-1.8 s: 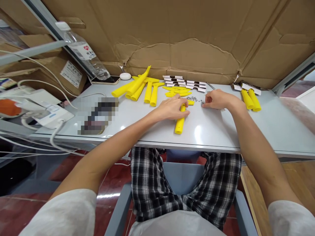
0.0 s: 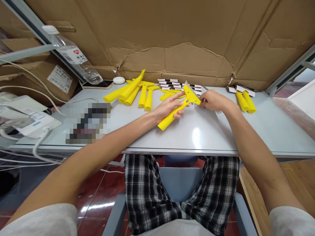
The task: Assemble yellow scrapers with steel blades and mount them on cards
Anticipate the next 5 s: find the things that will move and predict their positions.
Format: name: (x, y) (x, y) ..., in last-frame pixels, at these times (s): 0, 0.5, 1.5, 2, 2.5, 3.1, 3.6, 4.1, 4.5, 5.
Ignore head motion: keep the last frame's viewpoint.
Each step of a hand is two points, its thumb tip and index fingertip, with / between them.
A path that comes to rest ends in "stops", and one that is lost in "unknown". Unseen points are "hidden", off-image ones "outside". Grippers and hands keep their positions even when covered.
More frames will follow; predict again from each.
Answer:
yellow scraper: (177, 111) (182, 114) (181, 115) stops
red-handled screwdriver: hidden hidden hidden (222, 101) (224, 91) (228, 70) (224, 72) stops
left hand: (184, 103)/(187, 91) (189, 106)/(189, 98) (190, 106)/(190, 98) (186, 106)/(186, 100) (184, 105)/(185, 100) (185, 108)/(187, 103) stops
right hand: (201, 104)/(200, 105) (192, 93)/(191, 95) (188, 94)/(190, 94) (218, 101)/(222, 94) unknown

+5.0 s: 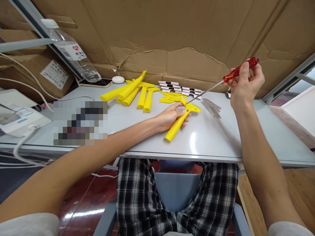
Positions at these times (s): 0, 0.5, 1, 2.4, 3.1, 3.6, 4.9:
right hand: (247, 57)/(245, 63) (249, 59)/(246, 65) (249, 58)/(249, 61) (244, 63)/(241, 71) (243, 64)/(243, 70) (242, 64)/(244, 69) (251, 57)/(251, 64)

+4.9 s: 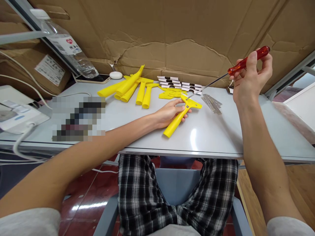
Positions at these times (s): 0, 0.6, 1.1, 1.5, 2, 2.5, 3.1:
right hand: (255, 48)/(255, 56) (256, 50)/(253, 55) (253, 50)/(252, 55) (256, 49)/(255, 54) (258, 50)/(255, 54) (255, 49)/(253, 54) (254, 46)/(256, 46)

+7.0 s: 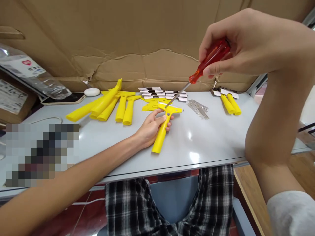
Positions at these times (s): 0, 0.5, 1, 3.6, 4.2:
red-handled screwdriver: (196, 76) (192, 76) (193, 77) (192, 74) (188, 75)
right hand: (203, 73)/(200, 65) (203, 69)/(199, 57) (205, 73)/(200, 58) (199, 67)/(196, 48) (196, 68)/(190, 48)

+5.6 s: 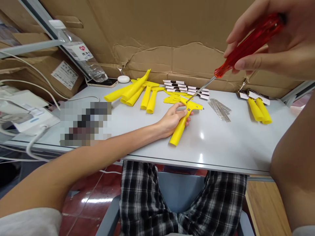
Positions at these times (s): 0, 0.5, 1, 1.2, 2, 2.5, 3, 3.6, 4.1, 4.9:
yellow scraper: (182, 122) (182, 121) (182, 121) (181, 121) (181, 121) (181, 120) (182, 120) (186, 120) (190, 118) (192, 128)
red-handled screwdriver: hidden (219, 68) (219, 69) (220, 69) (218, 68) (217, 68) (225, 75) (246, 77) (238, 88) (229, 106)
left hand: (188, 111)/(186, 106) (189, 111)/(185, 106) (188, 111)/(185, 106) (187, 111)/(185, 106) (189, 111)/(184, 105) (188, 110)/(184, 105) (189, 111)/(186, 106) (192, 111)/(192, 105) (192, 107)/(190, 101) (191, 113)/(192, 105)

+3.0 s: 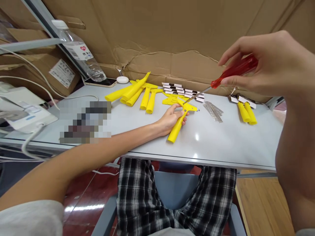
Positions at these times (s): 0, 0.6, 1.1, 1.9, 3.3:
yellow scraper: (179, 121) (183, 121) (187, 118) (188, 128) (190, 129)
red-handled screwdriver: (217, 83) (235, 84) (229, 93) (221, 109) (223, 110)
left hand: (186, 112)/(183, 107) (189, 112)/(189, 106) (189, 108)/(187, 103) (188, 114)/(188, 107) (181, 137)/(181, 125)
right hand: (221, 89)/(220, 70) (240, 80)/(248, 80) (231, 91)/(237, 92) (222, 113)/(221, 106) (197, 135)/(200, 123)

